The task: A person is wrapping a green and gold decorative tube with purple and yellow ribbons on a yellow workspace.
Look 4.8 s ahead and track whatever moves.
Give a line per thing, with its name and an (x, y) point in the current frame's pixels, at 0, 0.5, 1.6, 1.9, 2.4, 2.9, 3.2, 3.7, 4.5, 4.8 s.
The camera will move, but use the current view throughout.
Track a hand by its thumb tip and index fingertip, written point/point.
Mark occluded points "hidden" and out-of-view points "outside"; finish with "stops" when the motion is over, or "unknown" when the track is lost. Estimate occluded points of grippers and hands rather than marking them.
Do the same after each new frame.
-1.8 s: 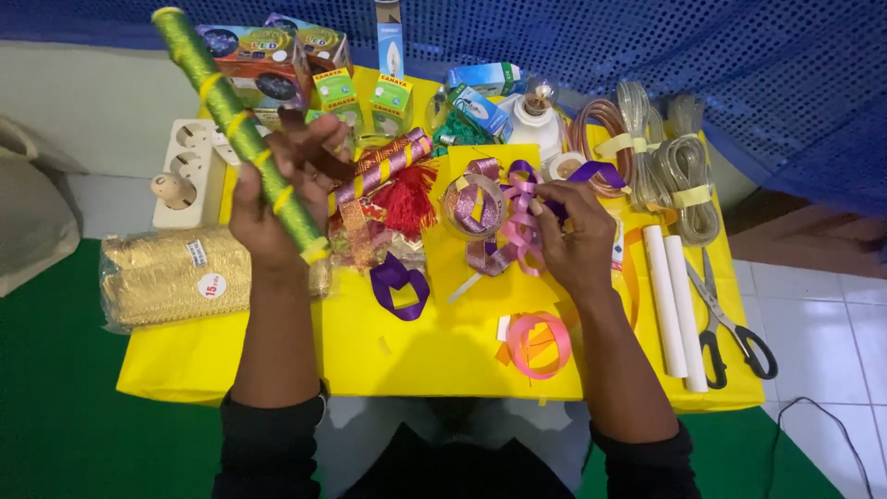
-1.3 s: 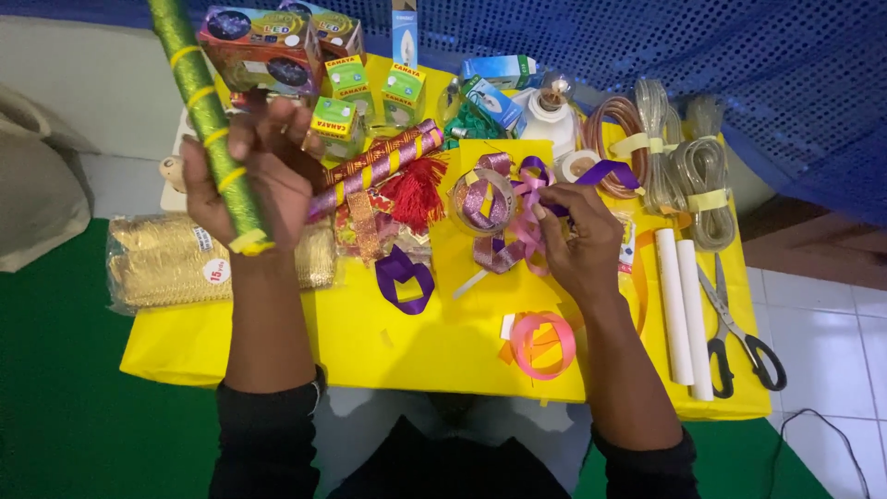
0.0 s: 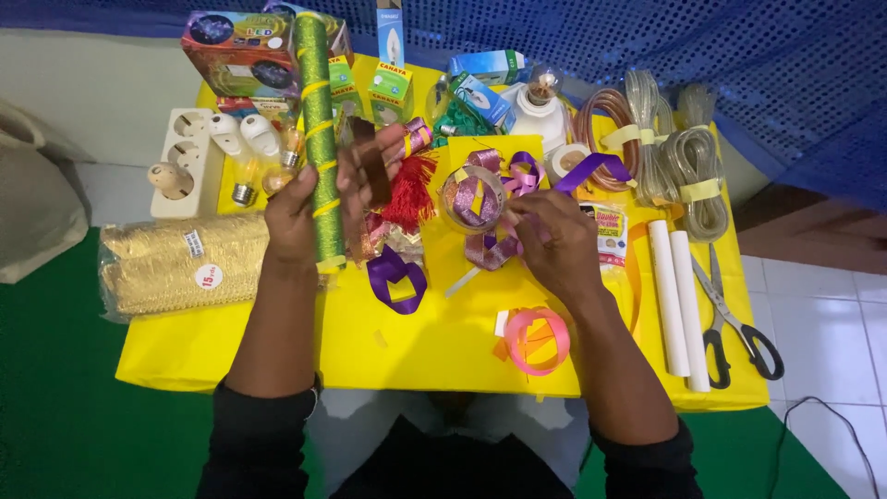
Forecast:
green glitter tube with yellow spiral ribbon: (320, 141) (412, 186) (414, 184) (389, 173) (417, 181) (459, 228) (467, 233) (425, 201) (416, 206) (417, 205)
dark brown ribbon strip: (369, 161) (438, 185) (464, 249) (478, 248) (527, 226) (535, 218) (525, 228) (502, 196) (479, 202) (484, 202)
left hand: (306, 165)/(353, 185) (405, 216)/(430, 218) (413, 200)/(439, 221) (401, 182)/(426, 192) (418, 199)/(446, 216) (471, 261)/(495, 258) (480, 270)/(493, 277) (432, 218)/(471, 212) (440, 222)/(465, 202) (448, 217)/(476, 199)
right hand: (519, 212)/(507, 205) (506, 224)/(495, 214) (495, 224)/(489, 225) (501, 220)/(496, 218) (577, 189)/(574, 183) (557, 199)/(558, 188) (563, 196)/(561, 187) (529, 204)/(515, 196) (488, 238)/(489, 225) (494, 226)/(494, 222)

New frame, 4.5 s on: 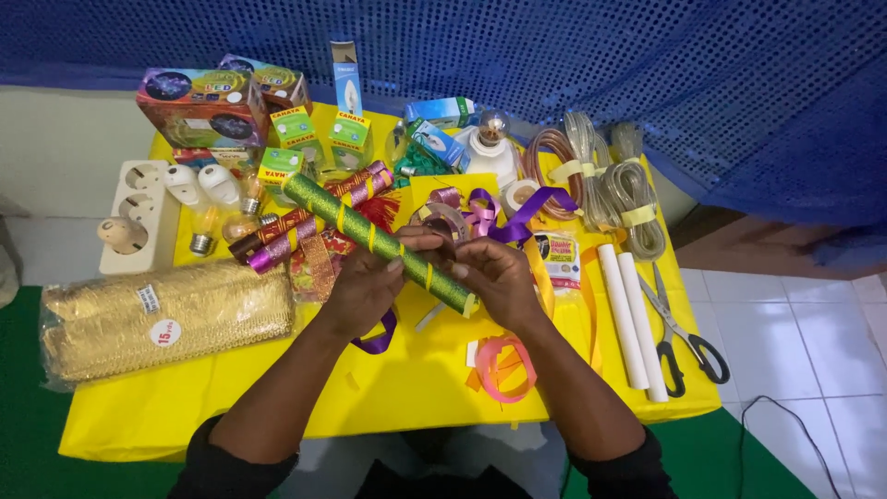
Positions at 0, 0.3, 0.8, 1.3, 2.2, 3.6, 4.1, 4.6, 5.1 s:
green glitter tube with yellow spiral ribbon: (381, 244) (383, 243) (389, 246) (385, 244) (392, 248) (348, 221) (353, 227) (394, 244) (368, 230)
dark brown ribbon strip: (441, 236) (445, 236) (440, 239) (437, 235) (440, 238) (398, 204) (406, 212) (427, 228) (472, 225)
left hand: (406, 257)/(428, 237) (413, 253)/(438, 234) (423, 264)/(438, 246) (417, 258)/(434, 234) (426, 268)/(445, 249) (369, 223)/(369, 258) (364, 234)/(401, 223) (424, 245)/(418, 265) (394, 237)/(414, 220)
right hand: (453, 269)/(452, 256) (457, 258)/(457, 254) (473, 249)/(474, 232) (475, 246)/(473, 239) (477, 246)/(473, 234) (424, 334)/(416, 338) (451, 279)/(452, 286) (464, 253)/(464, 240) (490, 232)/(500, 213)

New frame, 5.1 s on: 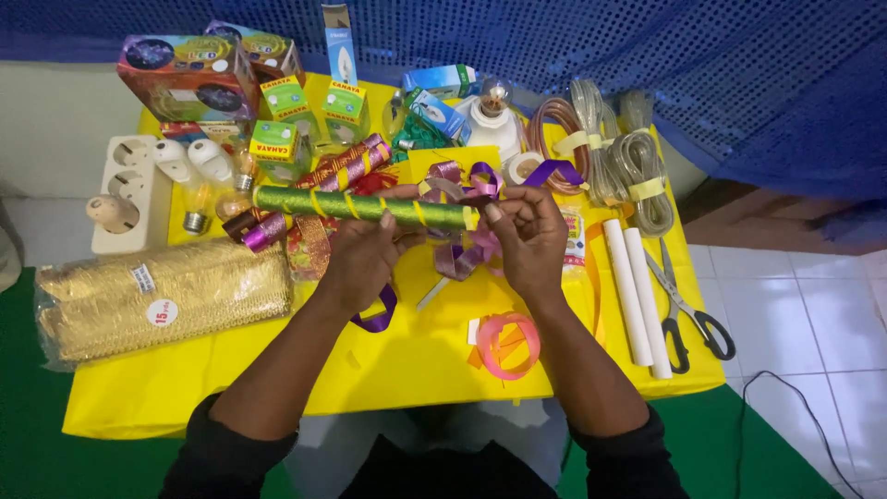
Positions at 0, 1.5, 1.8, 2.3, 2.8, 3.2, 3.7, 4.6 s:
green glitter tube with yellow spiral ribbon: (366, 208) (414, 264) (372, 233) (369, 231) (369, 232) (370, 236) (376, 239) (394, 259)
dark brown ribbon strip: (474, 202) (474, 247) (446, 245) (439, 238) (439, 236) (460, 213) (478, 222) (476, 216)
left hand: (392, 216)/(414, 198) (454, 267)/(457, 231) (407, 228)/(401, 193) (399, 218)/(392, 189) (403, 222)/(393, 191) (401, 224)/(397, 194) (410, 230)/(402, 200) (435, 251)/(442, 225)
right hand: (492, 210)/(503, 190) (468, 251)/(463, 227) (462, 236)/(453, 219) (441, 246)/(434, 234) (444, 249)/(445, 227) (483, 219)/(480, 212) (500, 217)/(511, 201) (471, 222)/(472, 224)

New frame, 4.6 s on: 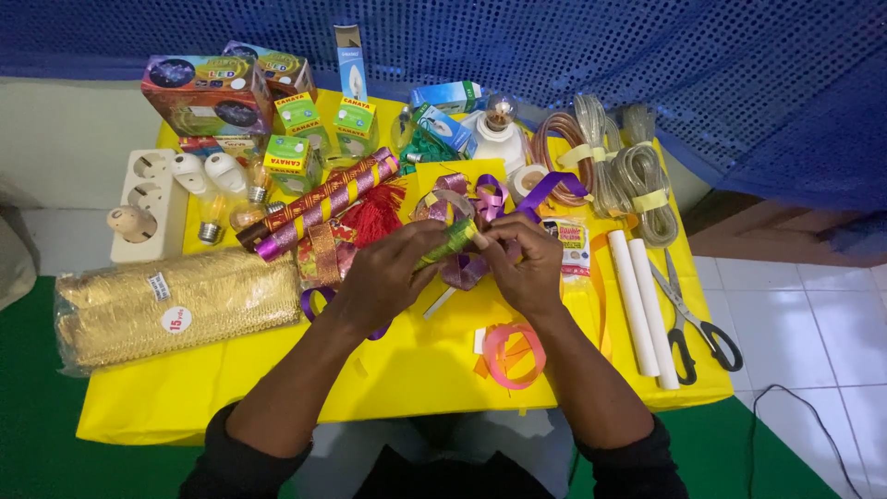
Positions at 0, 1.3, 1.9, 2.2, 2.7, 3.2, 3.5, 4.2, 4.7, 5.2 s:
dark brown ribbon strip: (482, 227) (489, 221) (485, 219) (482, 223) (484, 221) (481, 230) (480, 233) (480, 248) (482, 236) (486, 234)
left hand: (442, 261)/(449, 235) (450, 270)/(454, 226) (441, 264)/(457, 235) (441, 265)/(460, 241) (441, 267)/(457, 249) (447, 269)/(466, 249) (451, 270)/(465, 250) (436, 263)/(459, 246) (430, 257)/(446, 226) (428, 258)/(438, 223)
right hand: (477, 233)/(478, 235) (497, 223)/(489, 224) (496, 230)/(484, 228) (481, 232)/(481, 233) (487, 226)/(485, 231) (476, 232)/(478, 236) (476, 233)/(479, 236) (470, 239)/(473, 247) (494, 228)/(489, 226) (502, 227)/(499, 216)

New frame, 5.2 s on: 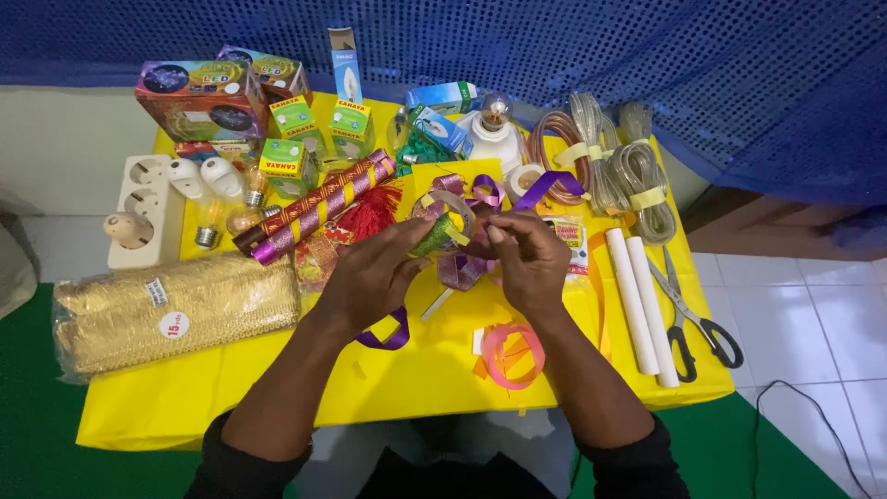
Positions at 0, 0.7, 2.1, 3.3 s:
green glitter tube with yellow spiral ribbon: (399, 259) (420, 277) (398, 253) (402, 263)
dark brown ribbon strip: (481, 236) (480, 250) (477, 239) (473, 252)
left hand: (424, 262)/(432, 226) (439, 279)/(456, 246) (424, 256)/(430, 229) (428, 263)/(431, 227)
right hand: (496, 229)/(493, 218) (468, 262)/(467, 234) (490, 240)/(493, 216) (485, 249)/(483, 240)

